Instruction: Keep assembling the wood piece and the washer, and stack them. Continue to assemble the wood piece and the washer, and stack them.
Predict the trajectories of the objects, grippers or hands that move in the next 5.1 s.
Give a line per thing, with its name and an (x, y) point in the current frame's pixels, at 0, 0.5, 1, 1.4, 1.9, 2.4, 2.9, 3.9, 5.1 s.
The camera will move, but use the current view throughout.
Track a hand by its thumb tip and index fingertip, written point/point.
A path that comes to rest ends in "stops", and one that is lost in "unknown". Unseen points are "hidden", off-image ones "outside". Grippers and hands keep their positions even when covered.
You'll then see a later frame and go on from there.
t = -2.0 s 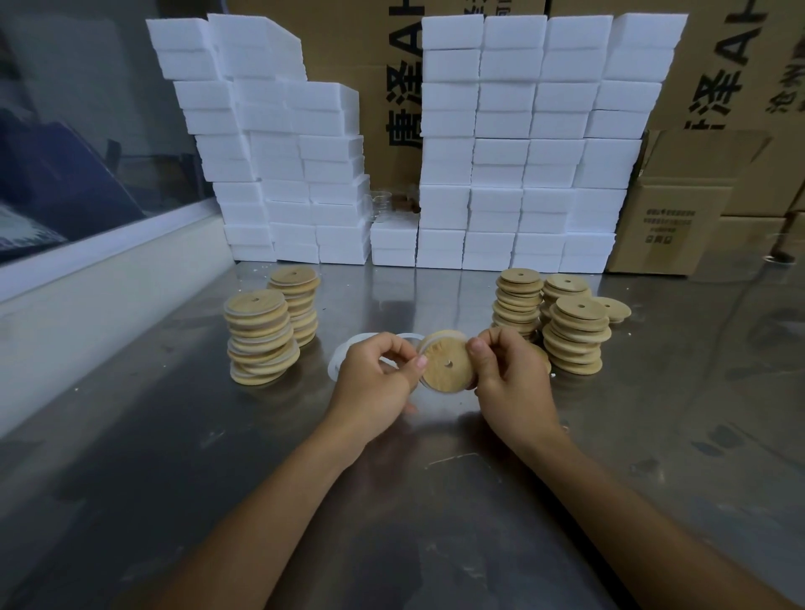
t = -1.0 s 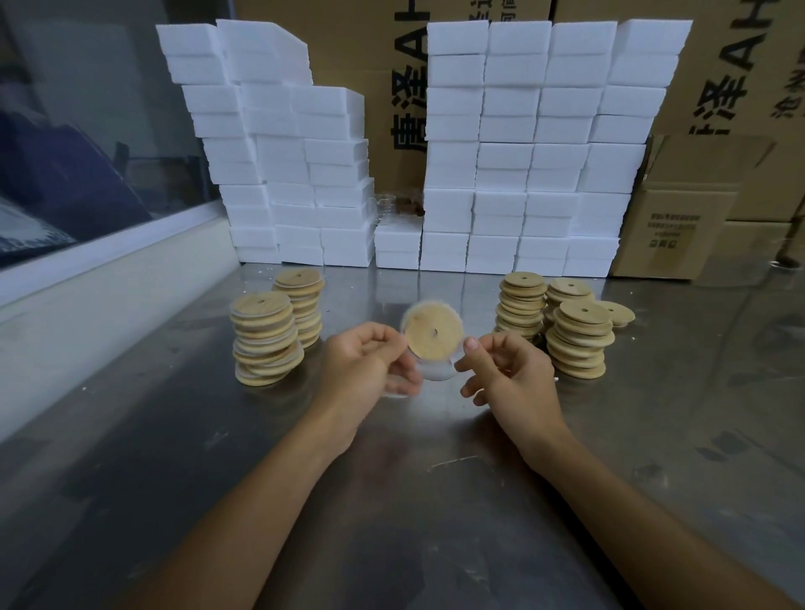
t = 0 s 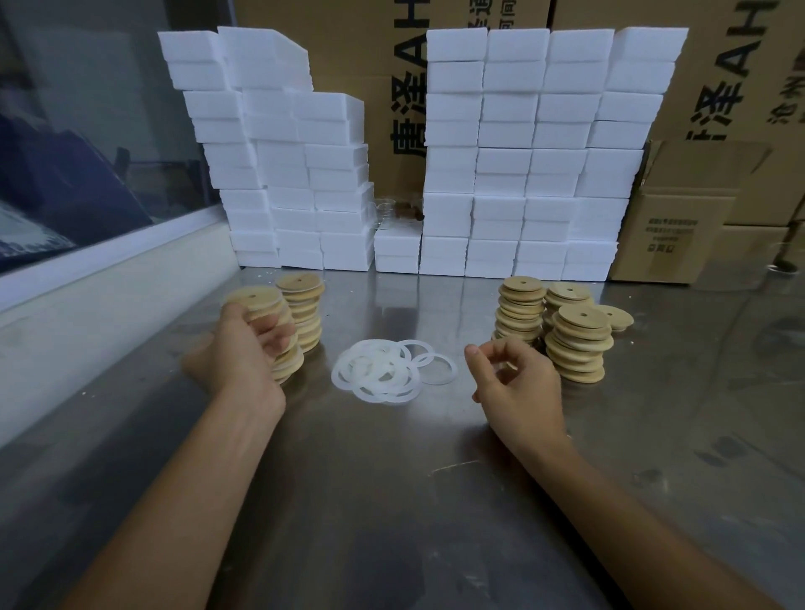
round wooden disc with hole: (509, 371) (516, 369) (492, 386) (471, 383) (441, 394) (437, 392) (441, 391) (434, 381) (433, 379)
translucent white washer: hidden hidden (389, 368) (435, 373) (441, 393) (437, 389) (439, 386) (434, 380) (433, 381)
left hand: (248, 309)/(253, 313) (418, 389)/(406, 370) (398, 358)/(400, 370) (409, 346)/(423, 364) (420, 359)/(424, 378) (420, 367)/(412, 372) (418, 362)/(416, 374) (409, 367)/(406, 374) (415, 375)/(414, 373)
right hand: (471, 346)/(474, 359) (490, 376)/(508, 362) (457, 389)/(495, 360) (457, 372)/(487, 362) (450, 360)/(448, 384) (448, 364)/(446, 369) (455, 361)/(456, 373) (454, 370)/(457, 378) (452, 370)/(460, 375)

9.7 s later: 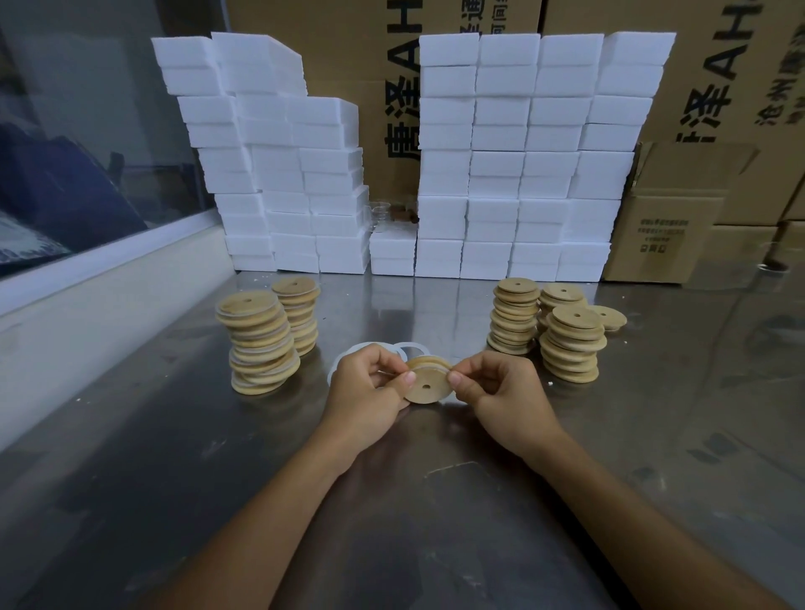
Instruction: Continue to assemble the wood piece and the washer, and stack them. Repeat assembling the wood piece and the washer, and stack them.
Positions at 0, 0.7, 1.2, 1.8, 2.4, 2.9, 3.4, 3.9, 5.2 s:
round wooden disc with hole: (426, 381) (431, 384) (428, 380) (288, 270) (244, 291) stops
translucent white washer: (426, 381) (431, 383) (428, 379) (288, 273) (244, 294) stops
round wooden disc with hole: (577, 317) (577, 317) (577, 317) (577, 317) (577, 317) (577, 317) (574, 318) (558, 327) (430, 383)
translucent white washer: hidden hidden hidden hidden hidden hidden (383, 377) (384, 378) (434, 382)
left hand: (410, 376)/(405, 374) (414, 372)/(414, 376) (393, 375)/(397, 380) (272, 296)/(287, 307) (241, 306)/(253, 307) (389, 373)/(381, 368) (389, 382)/(385, 373) (387, 386)/(387, 391) (442, 360)/(422, 370)
right hand: (448, 376)/(450, 377) (451, 372)/(451, 373) (452, 370)/(454, 376) (446, 372)/(450, 381) (444, 375)/(448, 384) (456, 364)/(458, 374) (534, 342)/(575, 301) (554, 350)/(565, 321) (443, 356)/(428, 361)

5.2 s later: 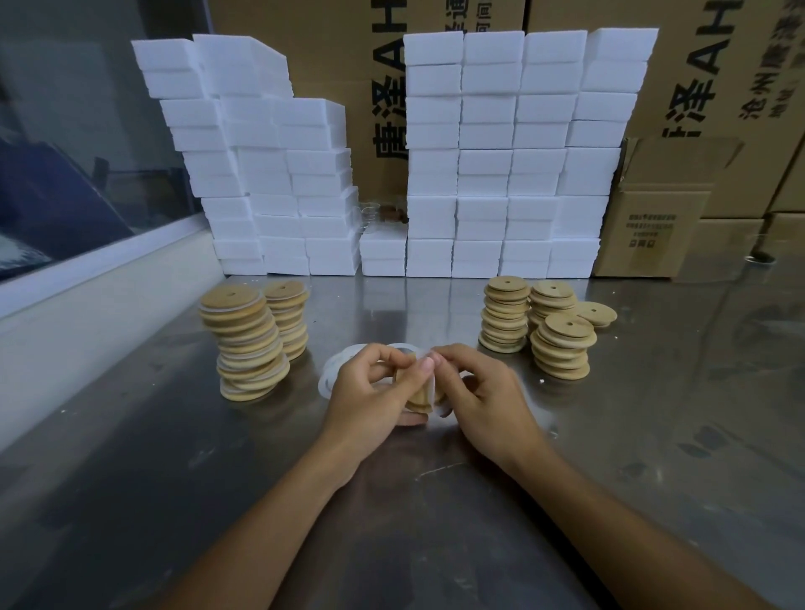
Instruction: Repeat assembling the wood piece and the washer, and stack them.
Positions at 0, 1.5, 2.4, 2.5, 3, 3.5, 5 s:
left hand: (431, 361)/(412, 371) (404, 375)/(402, 381) (397, 376)/(394, 382) (398, 376)/(398, 380) (410, 377)/(408, 378) (402, 379)/(399, 378) (403, 381)/(396, 383)
right hand: (432, 356)/(418, 362) (437, 365)/(442, 375) (435, 368)/(440, 376) (436, 369)/(440, 375) (428, 367)/(436, 374) (432, 370)/(442, 379) (439, 361)/(452, 374)

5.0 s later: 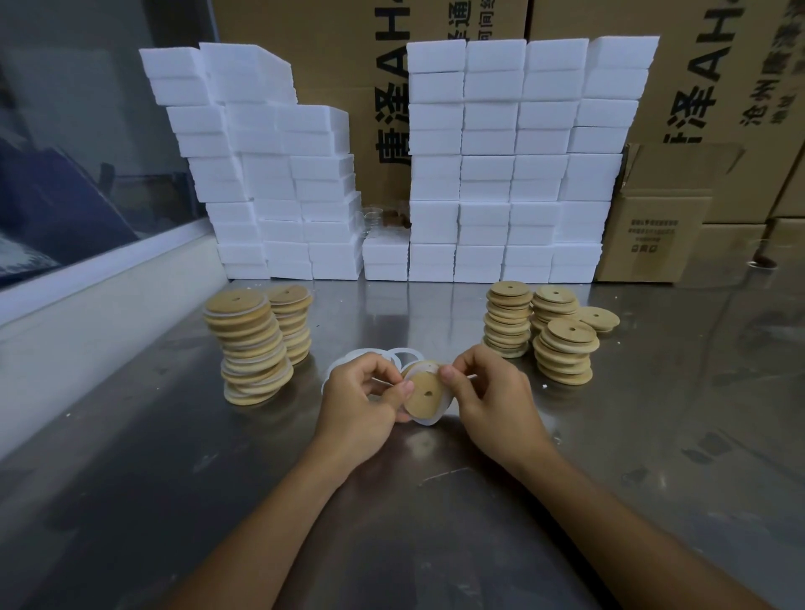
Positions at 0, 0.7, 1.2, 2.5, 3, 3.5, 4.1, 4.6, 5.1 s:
left hand: (406, 386)/(399, 387) (412, 387)/(403, 389) (400, 386)/(393, 390) (406, 382)/(401, 383) (397, 378)/(393, 381) (410, 375)/(406, 378) (407, 375)/(403, 377) (392, 376)/(392, 378) (415, 373)/(413, 374)
right hand: (443, 366)/(455, 379) (457, 371)/(456, 378) (445, 371)/(447, 380) (451, 371)/(453, 380) (443, 372)/(446, 378) (435, 375)/(440, 382) (443, 373)/(447, 384) (437, 374)/(436, 371) (431, 379)/(432, 381)

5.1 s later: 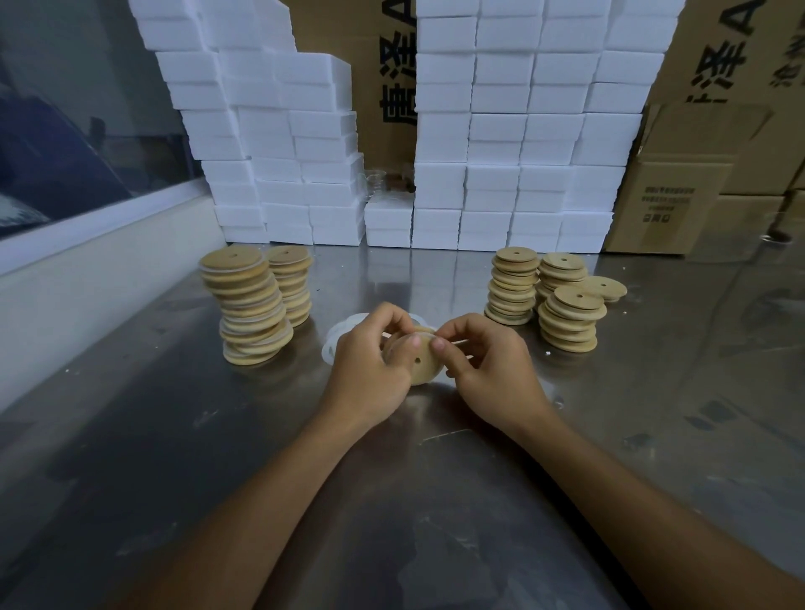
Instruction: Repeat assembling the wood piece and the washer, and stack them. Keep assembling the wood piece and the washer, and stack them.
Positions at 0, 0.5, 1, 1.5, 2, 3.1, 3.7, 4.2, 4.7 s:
round wooden disc with hole: (418, 357) (421, 354) (425, 352) (425, 352) (427, 354) (352, 265) (226, 233) (222, 244) (222, 244)
translucent white washer: (418, 356) (421, 354) (425, 352) (425, 352) (427, 354) (352, 267) (227, 236) (222, 248) (222, 248)
left hand: (417, 335)/(415, 335) (412, 334)/(410, 336) (407, 333)/(406, 334) (413, 344)/(410, 347) (407, 341)/(404, 344) (323, 280)/(333, 285) (210, 250)/(228, 254) (277, 263)/(278, 265) (386, 363)/(380, 360)
right hand: (433, 341)/(434, 344) (435, 339)/(439, 345) (449, 337)/(448, 341) (442, 340)/(442, 344) (441, 339)/(443, 343) (455, 324)/(456, 331) (446, 329)/(448, 339) (445, 329)/(448, 340) (502, 306)/(501, 305)

